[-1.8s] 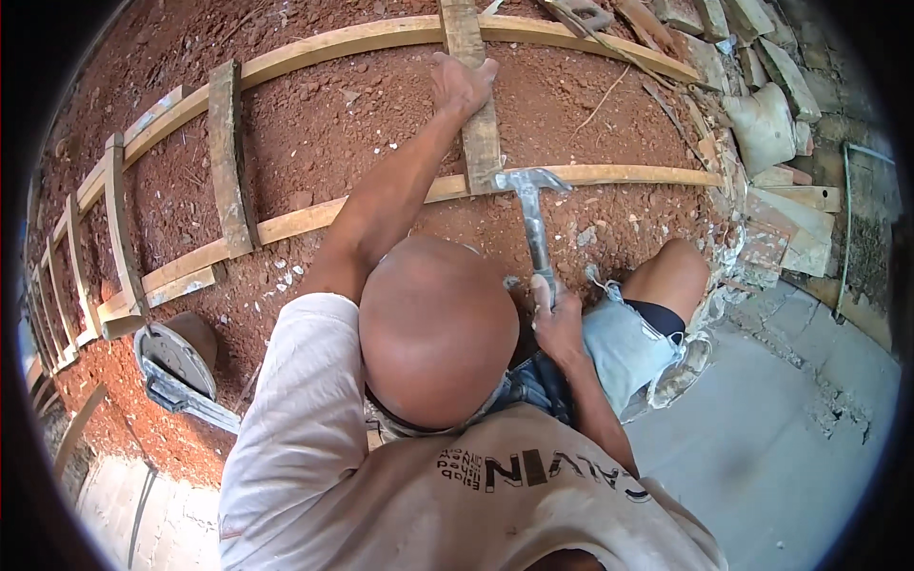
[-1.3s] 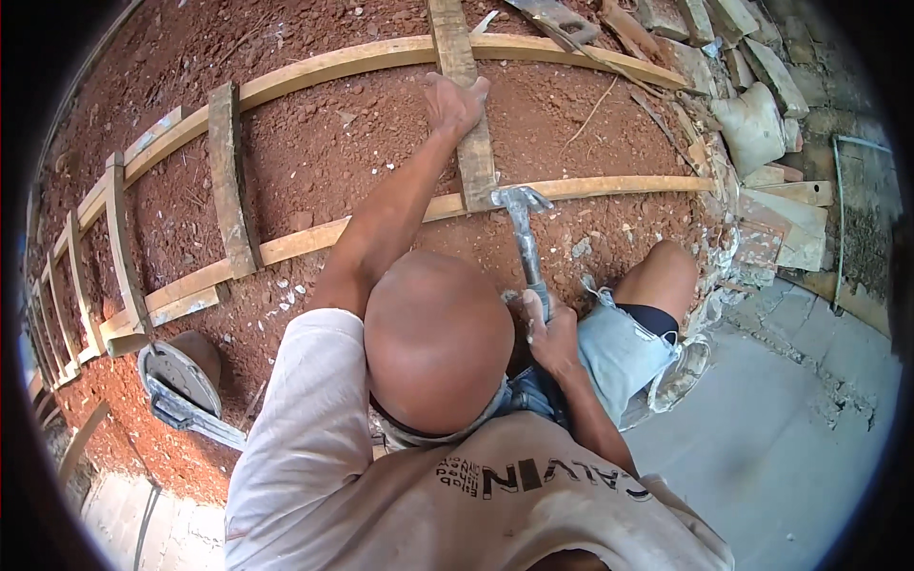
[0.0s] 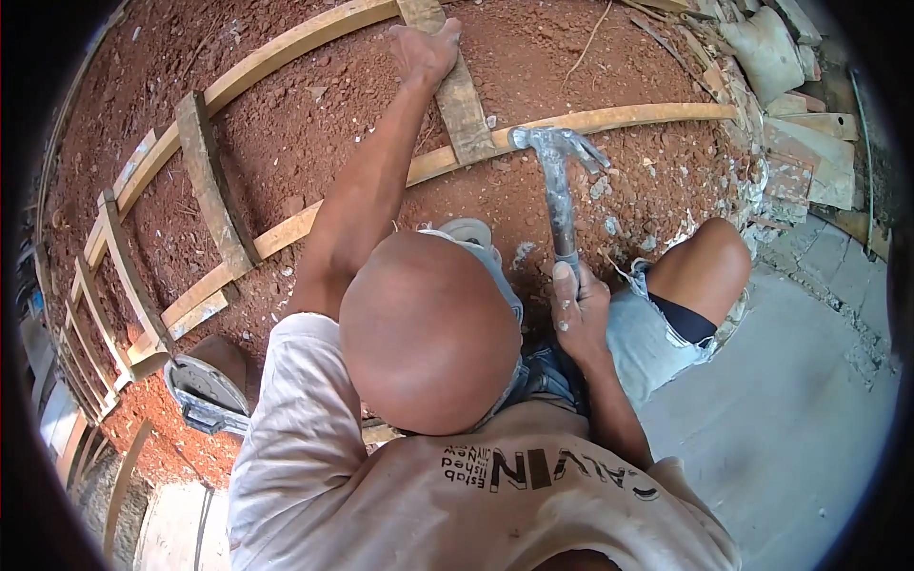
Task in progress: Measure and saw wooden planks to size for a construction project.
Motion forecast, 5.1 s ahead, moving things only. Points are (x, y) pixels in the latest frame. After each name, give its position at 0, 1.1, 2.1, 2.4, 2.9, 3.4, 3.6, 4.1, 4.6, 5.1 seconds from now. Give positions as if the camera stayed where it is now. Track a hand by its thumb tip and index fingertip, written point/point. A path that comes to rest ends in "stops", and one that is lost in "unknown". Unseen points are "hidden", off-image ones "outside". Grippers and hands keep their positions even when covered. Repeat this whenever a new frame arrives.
claw hammer: (560, 207) (541, 192) (629, 117) (521, 199) (510, 213) (524, 195) (834, 119) (815, 123) (515, 160) (500, 51)
left hand: (461, 25)/(403, 37) (463, 26)/(401, 34) (464, 24)/(401, 33) (462, 23)/(398, 31) (446, 12)/(406, 34) (443, 13)/(410, 32) (442, 14)/(427, 36) (441, 17)/(428, 39) (437, 23)/(433, 49) (437, 47)/(424, 70)
right hand: (556, 266)/(553, 283) (553, 240)/(561, 249) (629, 207)/(621, 217) (570, 255)/(570, 253) (538, 252)/(552, 238) (524, 224)/(548, 220) (711, 195)/(677, 195) (633, 208)/(620, 193) (523, 212)/(520, 243) (519, 57)/(510, 96)

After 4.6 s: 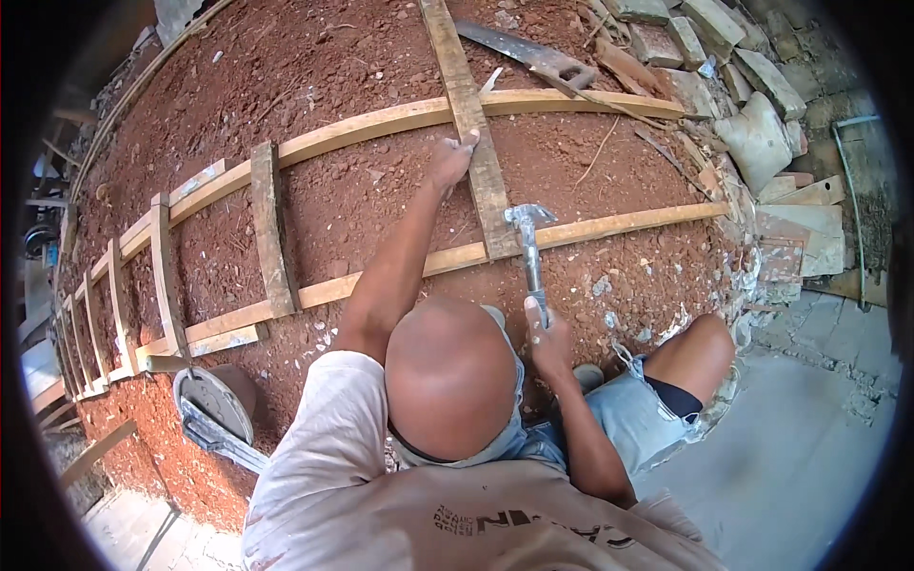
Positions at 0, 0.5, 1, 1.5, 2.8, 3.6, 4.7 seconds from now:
claw hammer: (531, 257) (527, 165) (551, 161) (546, 218) (495, 102) (535, 132) (513, 127)
left hand: (480, 134)/(474, 156) (478, 155)/(464, 173) (257, 208)/(259, 209) (244, 237)/(240, 240) (467, 89)/(464, 83) (475, 131)/(465, 147) (471, 133)/(469, 154)
right hand: (534, 300)/(530, 327) (540, 171)/(531, 204) (556, 165)/(544, 190) (559, 233)/(550, 257) (505, 138)/(516, 167) (538, 141)/(527, 169) (522, 139)/(520, 171)

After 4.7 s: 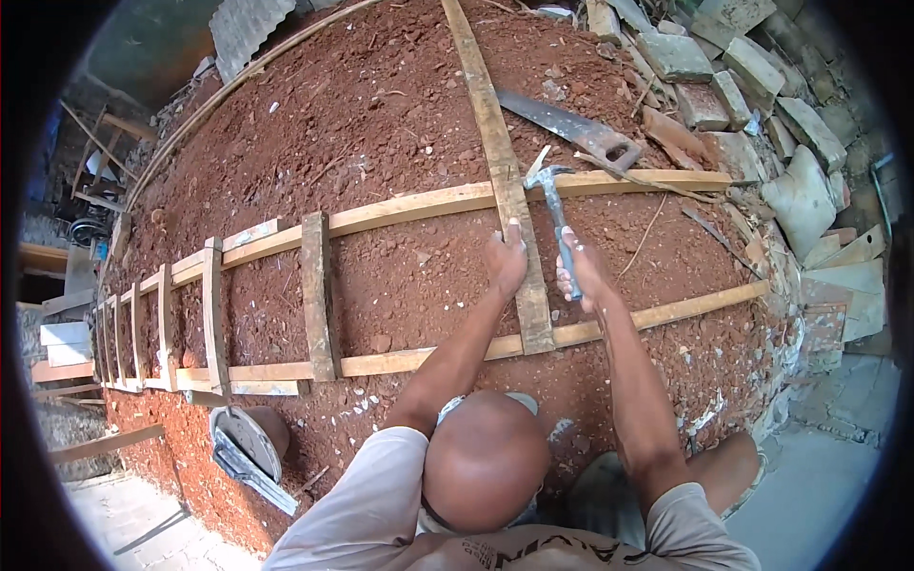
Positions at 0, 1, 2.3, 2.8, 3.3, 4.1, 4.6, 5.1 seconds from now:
claw hammer: (557, 218) (694, 102) (534, 204) (532, 205) (536, 205) (548, 224) (549, 275) (549, 277)
left hand: (516, 221)/(514, 241) (517, 222)/(509, 244) (499, 211)/(511, 227) (501, 217)/(507, 235) (503, 223)/(511, 241) (500, 223)/(496, 237) (280, 291)/(277, 284) (291, 282)/(285, 279)
right hand: (565, 232)/(561, 264) (652, 137)/(616, 160) (545, 221)/(560, 247) (550, 216)/(564, 232) (561, 220)/(569, 236) (559, 272)/(571, 294) (549, 318)/(557, 330) (548, 319)/(557, 330)

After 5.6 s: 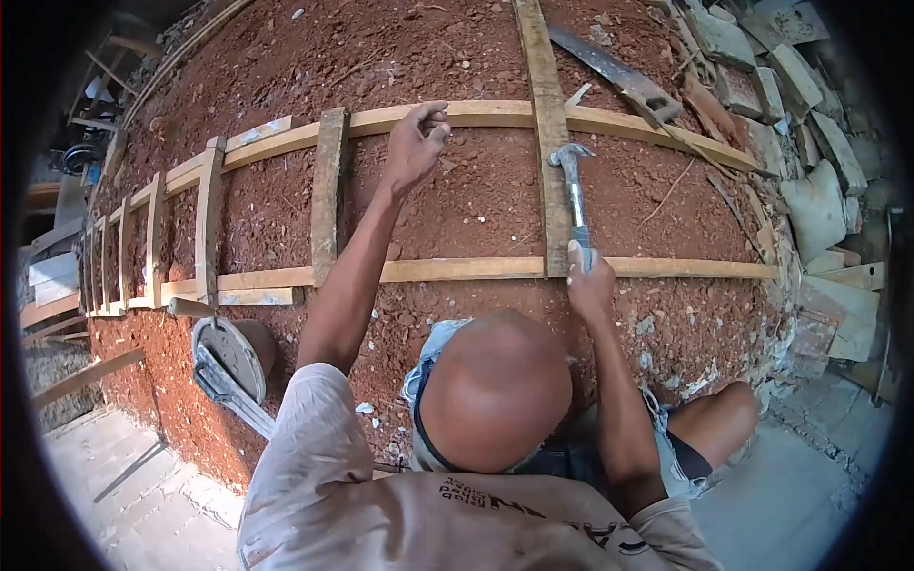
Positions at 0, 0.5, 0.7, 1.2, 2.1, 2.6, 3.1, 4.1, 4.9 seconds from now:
claw hammer: (576, 203) (614, 220) (613, 190) (584, 108) (799, 125) (819, 105) (838, 98) hidden (595, 49)
metal nail: (436, 124) (541, 91) (543, 90) (546, 93) hidden hidden hidden hidden hidden
left hand: (445, 120)/(448, 108) (548, 95)/(543, 94) (548, 100)/(544, 99) (551, 103)/(547, 101) (553, 165)/(541, 184) stops
right hand: (576, 244)/(578, 261) (602, 268)/(592, 292) (604, 241)/(595, 266) (587, 157)/(595, 173) (688, 126)/(663, 126) (730, 89)/(699, 90) (739, 76)/(712, 46) (738, 38)/(715, 8) (623, 119)/(632, 134)

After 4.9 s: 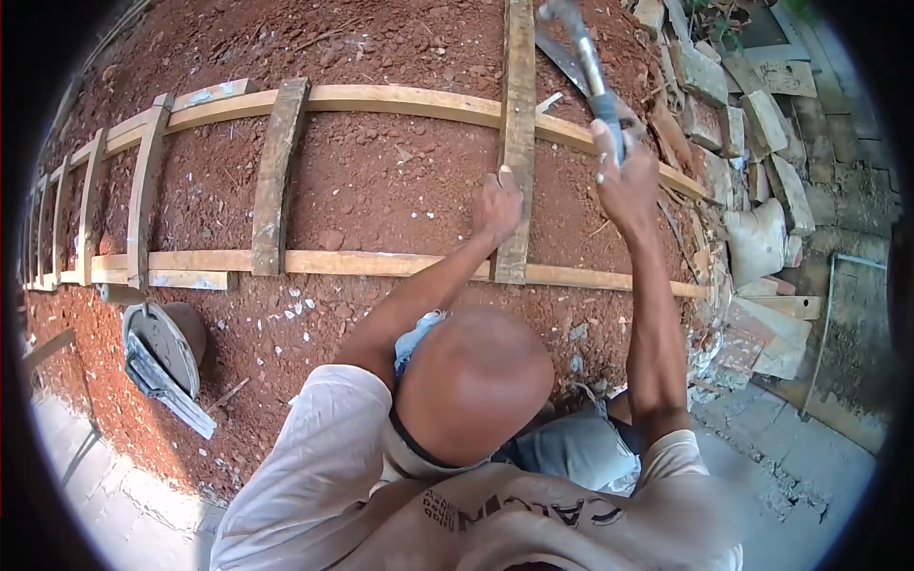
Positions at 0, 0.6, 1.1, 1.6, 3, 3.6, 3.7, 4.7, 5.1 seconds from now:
claw hammer: (591, 71) (650, 57) (565, 187) (585, 270) (575, 334) (584, 323) (555, 316) (568, 315) (548, 323)
left hand: (508, 173)/(500, 192) (507, 173)/(500, 186) (501, 170)/(485, 174) (222, 199)/(218, 196) (514, 263)/(513, 254) (518, 268)/(517, 260) (519, 269)/(518, 260) (512, 208)/(495, 213) (512, 211)/(495, 217)
right hand: (602, 146)/(604, 160) (643, 138)/(635, 146) (562, 228)/(559, 251) (572, 318)/(572, 337) (554, 378)/(548, 383) (562, 369)/(555, 367) (556, 358)/(557, 364) (566, 342)/(567, 349) (571, 373)/(567, 365)

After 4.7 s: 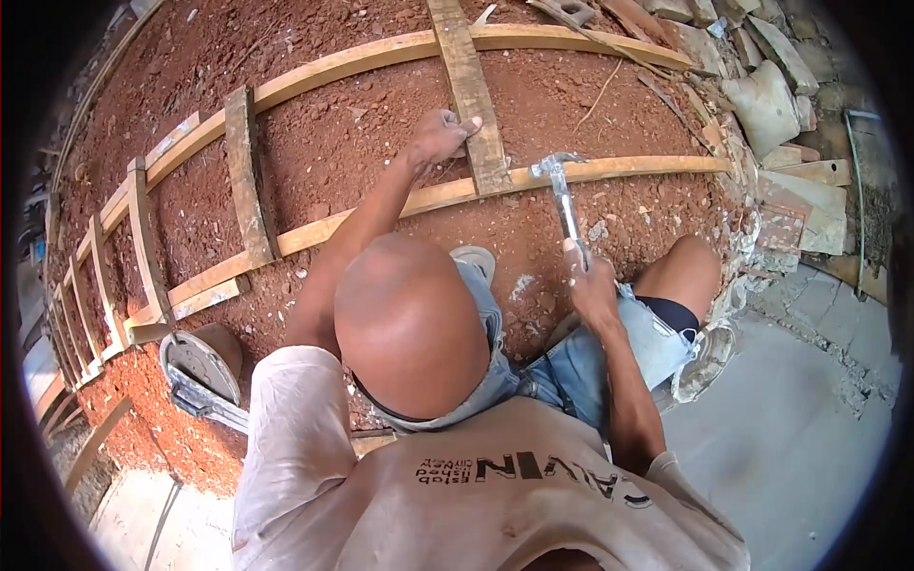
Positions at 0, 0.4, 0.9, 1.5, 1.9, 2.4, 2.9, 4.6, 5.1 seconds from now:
claw hammer: (564, 207) (540, 219) (567, 216) (655, 129) (526, 204) (560, 177) (557, 170) (387, 231) hidden
left hand: (478, 122)/(465, 133) (479, 125)/(466, 137) (481, 123)/(465, 137) (480, 120)/(468, 134) (479, 120)/(463, 130) (477, 116)/(465, 127) (479, 122)/(466, 133) (404, 95)/(398, 92) (483, 51)/(437, 61)
right hand: (569, 235)/(577, 246) (579, 266)/(577, 261) (592, 244)/(585, 231) (647, 179)/(638, 218) (536, 242)/(548, 246) (557, 224)/(557, 239) (556, 222)/(563, 228) (440, 189)/(448, 198) (620, 20)/(631, 33)

